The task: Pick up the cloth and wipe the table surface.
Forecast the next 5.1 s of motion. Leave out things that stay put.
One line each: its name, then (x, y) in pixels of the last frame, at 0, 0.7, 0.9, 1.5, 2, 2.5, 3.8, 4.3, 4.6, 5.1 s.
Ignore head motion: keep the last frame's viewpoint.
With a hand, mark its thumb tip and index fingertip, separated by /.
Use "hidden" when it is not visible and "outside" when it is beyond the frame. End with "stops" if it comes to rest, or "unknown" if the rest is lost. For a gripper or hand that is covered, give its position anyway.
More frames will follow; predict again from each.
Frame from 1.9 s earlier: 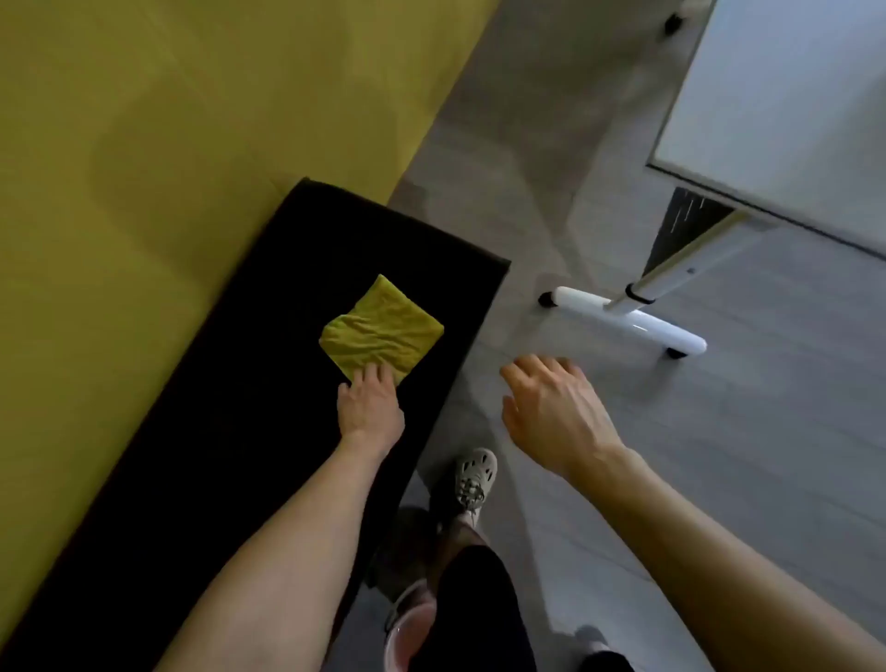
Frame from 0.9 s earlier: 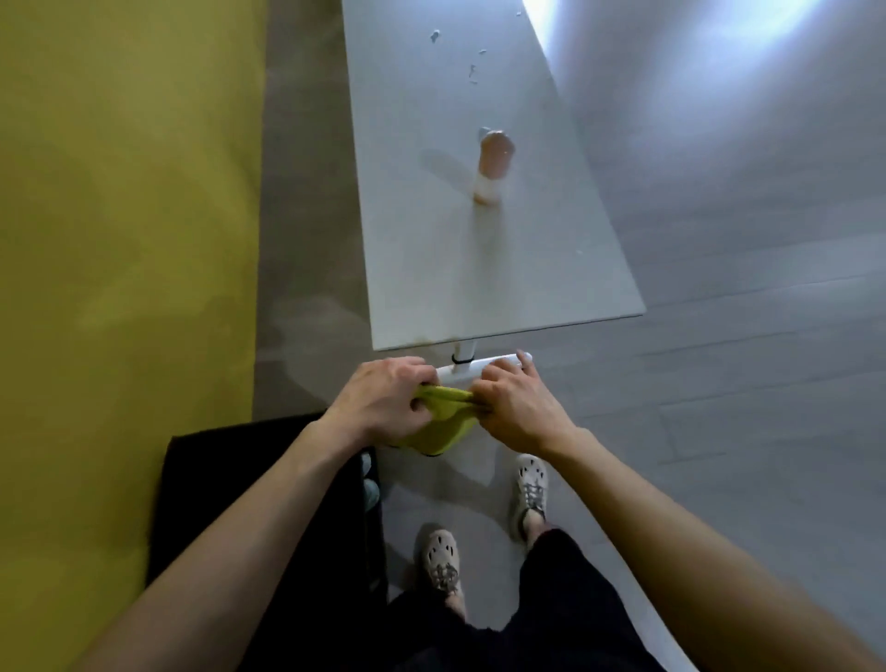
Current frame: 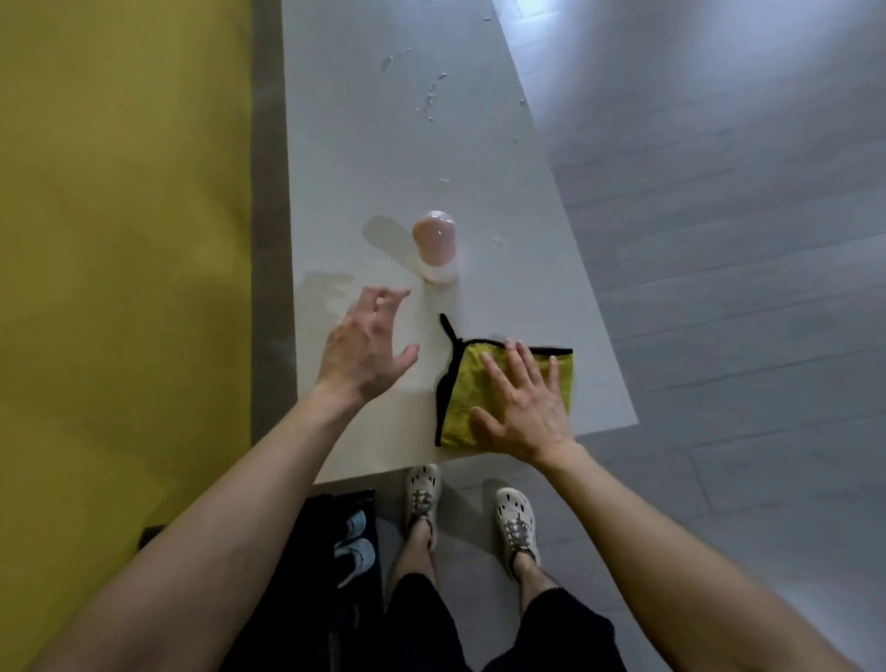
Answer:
yellow cloth with black trim: (501, 394) (453, 372) (409, 365) (549, 391) (517, 416) (507, 350) (504, 403) (489, 401) (497, 404) (522, 405)
pink and white bottle: (436, 247) (367, 190) stops
left hand: (416, 345)/(403, 290) (392, 212)/(357, 192) (367, 242)/(341, 210) (403, 350)/(385, 309) (430, 401)/(429, 302) (432, 397)/(432, 294) (378, 422)/(391, 326) (390, 427)/(394, 380) (461, 431)/(433, 416) (451, 382)/(473, 357)
right hand: (474, 406)/(489, 351) (407, 383)/(433, 329) (363, 383)/(375, 329) (511, 410)/(522, 355) (480, 436)/(481, 382) (455, 374)/(465, 317) (515, 395)/(539, 349) (481, 402)/(504, 359) (524, 437)/(562, 437) (560, 431)/(577, 404)

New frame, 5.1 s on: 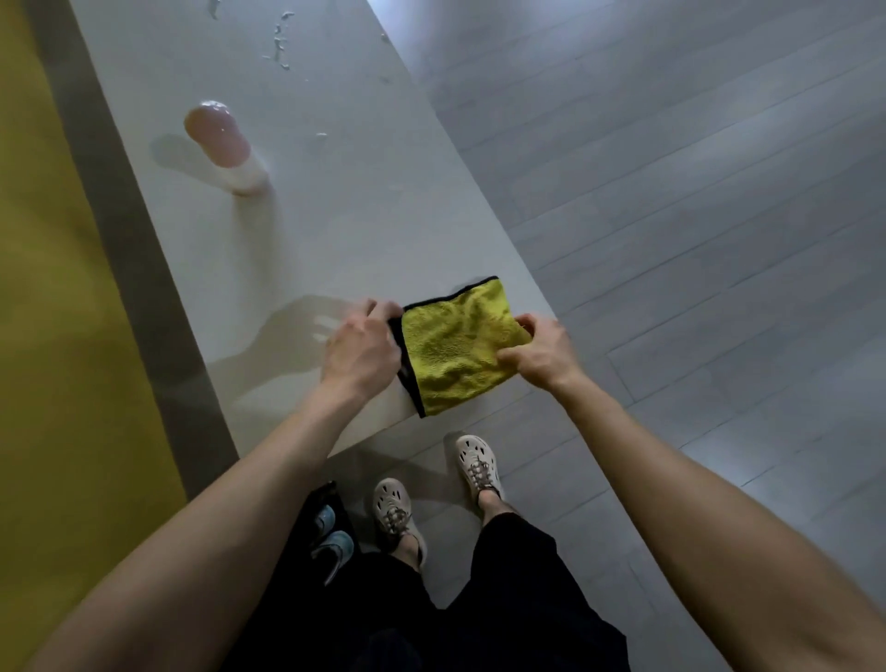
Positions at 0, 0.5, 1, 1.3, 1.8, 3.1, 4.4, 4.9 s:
yellow cloth with black trim: (458, 345) (453, 259) (438, 325) (436, 343) (351, 383) (433, 350) (508, 319) (356, 331)
left hand: (384, 340)/(399, 310) (408, 272)/(406, 256) (401, 305)/(402, 296) (370, 390)/(378, 370) (275, 440)/(249, 322) (275, 433)/(264, 315) (320, 433)/(347, 317) (223, 373)/(210, 325)
right hand: (499, 359)/(508, 330) (516, 249)/(485, 231) (485, 285)/(456, 277) (449, 359)/(454, 336) (327, 410)/(318, 354) (415, 354)/(422, 317) (478, 316)/(501, 280) (329, 343)/(340, 295)

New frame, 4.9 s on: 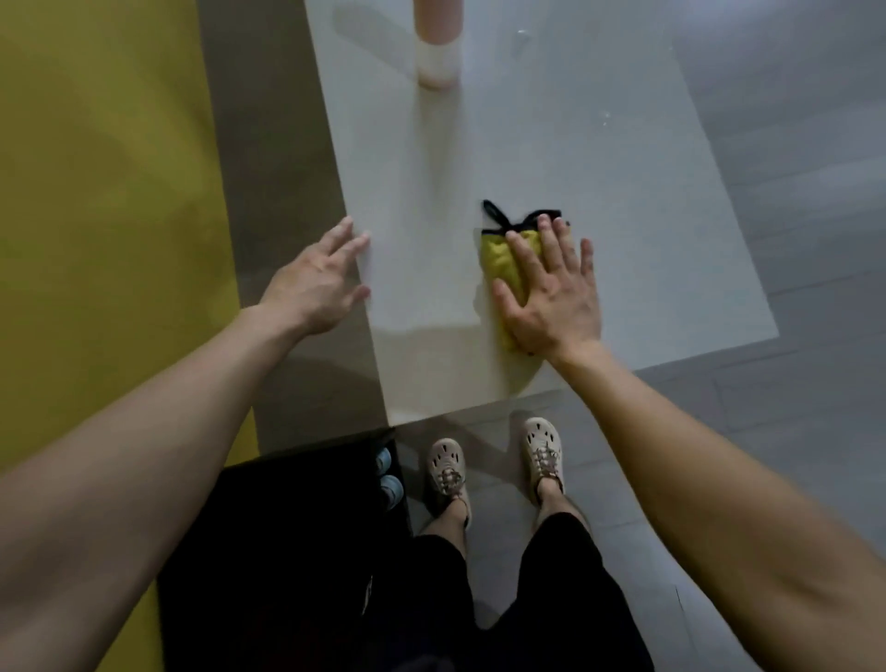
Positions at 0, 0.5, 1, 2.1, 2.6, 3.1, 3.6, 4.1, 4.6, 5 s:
yellow cloth with black trim: (526, 274) (473, 219) (418, 302) (428, 365) (435, 365) (472, 226) (611, 193) (627, 116) (652, 132) (553, 237)
left hand: (373, 286)/(368, 230) (370, 282)/(364, 224) (358, 265)/(354, 230) (438, 391)/(459, 349) (439, 393)/(468, 352) (459, 290)/(401, 177) (459, 299)/(401, 183) (454, 305)/(402, 191) (455, 302)/(402, 190) (459, 137)/(396, 89)
right hand: (495, 280)/(515, 229) (445, 232)/(452, 183) (408, 265)/(397, 220) (507, 293)/(503, 250) (512, 286)/(503, 256) (451, 224)/(431, 176) (569, 180)/(581, 135) (588, 109)/(602, 68) (613, 131)/(620, 91) (537, 250)/(526, 194)

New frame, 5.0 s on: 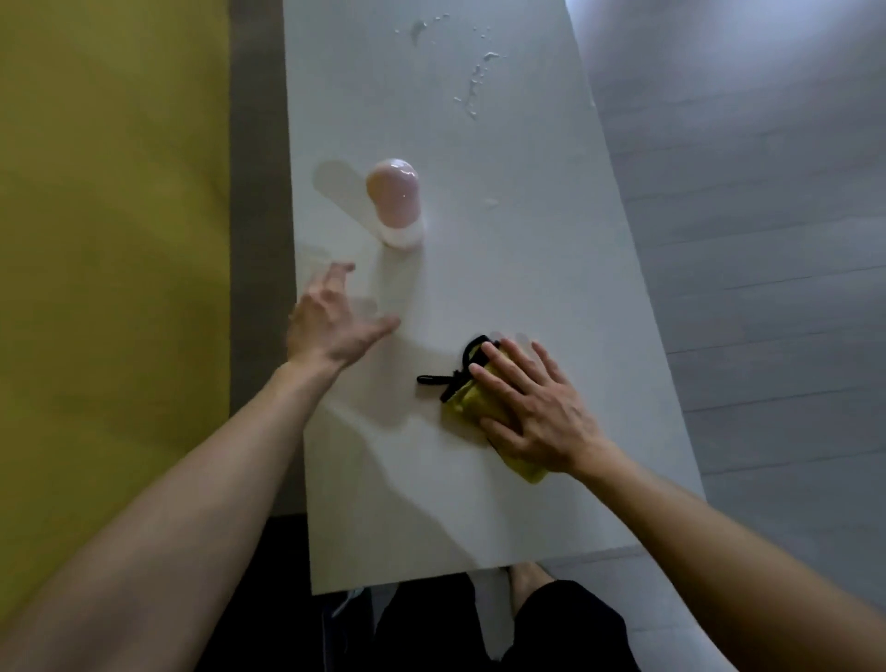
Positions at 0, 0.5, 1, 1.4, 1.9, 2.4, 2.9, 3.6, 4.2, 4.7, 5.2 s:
yellow cloth with black trim: (498, 406) (510, 389) (509, 386) (506, 383) (489, 364) (501, 342) (492, 344) (457, 255) (394, 201) (319, 287) (336, 306)
pink and white bottle: (396, 204) (394, 243) (449, 480) (458, 483) stops
left hand: (408, 315)/(355, 261) (410, 273)/(389, 210) (459, 513)/(458, 442) (406, 430)/(399, 336) (402, 394)/(398, 283) (404, 393)/(401, 282) (401, 390)/(398, 286) (374, 367)/(329, 321) (351, 374)/(299, 355) (355, 375)/(305, 363) (357, 375)/(308, 362)
right hand: (482, 416)/(476, 359) (492, 380)/(515, 333) (489, 385)/(489, 340) (480, 391)/(486, 338) (464, 380)/(452, 330) (482, 360)/(463, 316) (477, 362)/(454, 320) (445, 275)/(415, 238) (362, 219)/(349, 179) (316, 315)/(283, 296) (337, 330)/(297, 320)

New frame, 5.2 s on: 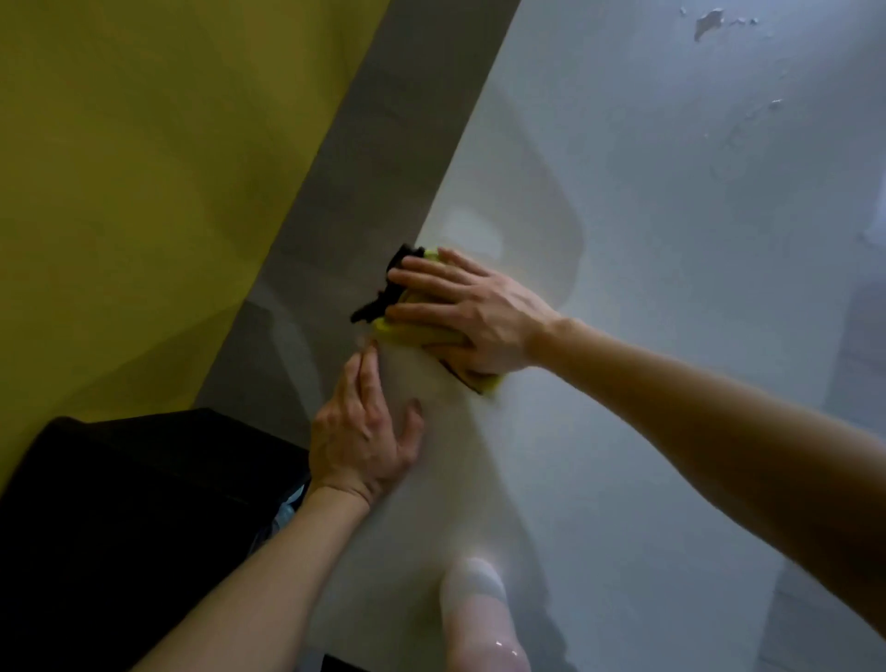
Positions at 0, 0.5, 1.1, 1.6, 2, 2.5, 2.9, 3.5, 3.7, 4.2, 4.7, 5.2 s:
yellow cloth with black trim: (436, 319) (538, 291) (647, 319) (686, 371) (763, 307) (751, 276) (804, 262) (721, 333) (728, 337) (728, 339) (709, 345) (673, 290)
left hand: (413, 401)/(366, 350) (412, 397)/(368, 339) (422, 412)/(437, 361) (591, 312)/(595, 266) (595, 319)/(592, 266) (601, 319)/(609, 266) (599, 318)/(604, 269) (594, 321)/(599, 270) (627, 314)/(597, 274) (624, 314)/(589, 271) (620, 316)/(586, 259) (607, 312)/(577, 263)
right hand: (423, 346)/(384, 308) (520, 310)/(498, 260) (600, 325)/(618, 267) (649, 376)/(666, 317) (716, 313)/(741, 262) (708, 282)/(729, 238) (764, 258)/(788, 219) (682, 341)/(697, 291) (709, 352)/(701, 300) (723, 365)/(691, 324) (711, 379)/(670, 349) (667, 320)/(628, 279)

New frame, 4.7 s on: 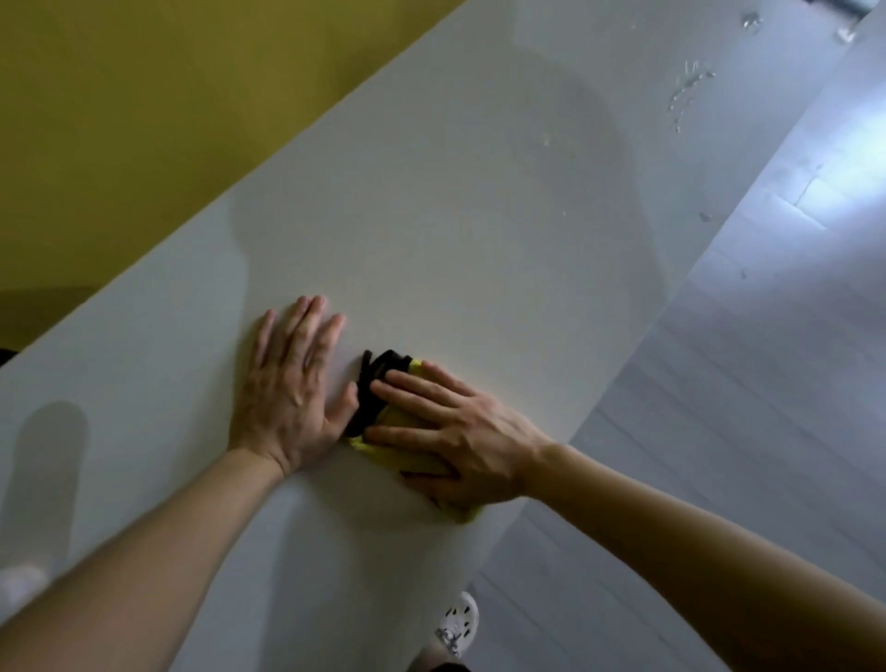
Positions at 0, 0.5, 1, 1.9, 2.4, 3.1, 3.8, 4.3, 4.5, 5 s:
yellow cloth with black trim: (415, 435) (399, 366) (390, 216) (422, 103) (464, 103) (534, 148) (504, 256) (580, 276) (530, 364) (490, 405)
left hand: (348, 377)/(331, 310) (335, 368)/(315, 309) (298, 305)/(260, 260) (292, 293)/(255, 253) (307, 294)/(261, 253) (390, 297)/(359, 252) (430, 313)/(425, 270) (431, 308)/(430, 263) (437, 306)/(431, 263) (440, 310)/(434, 260)
right hand: (404, 472)/(367, 423) (384, 394)/(354, 340) (351, 238)/(341, 185) (383, 105)/(385, 69) (431, 99)/(433, 69) (496, 148)/(511, 114) (469, 262)/(478, 216) (543, 271)/(571, 228) (504, 380)/(505, 319) (460, 428)/(465, 360)

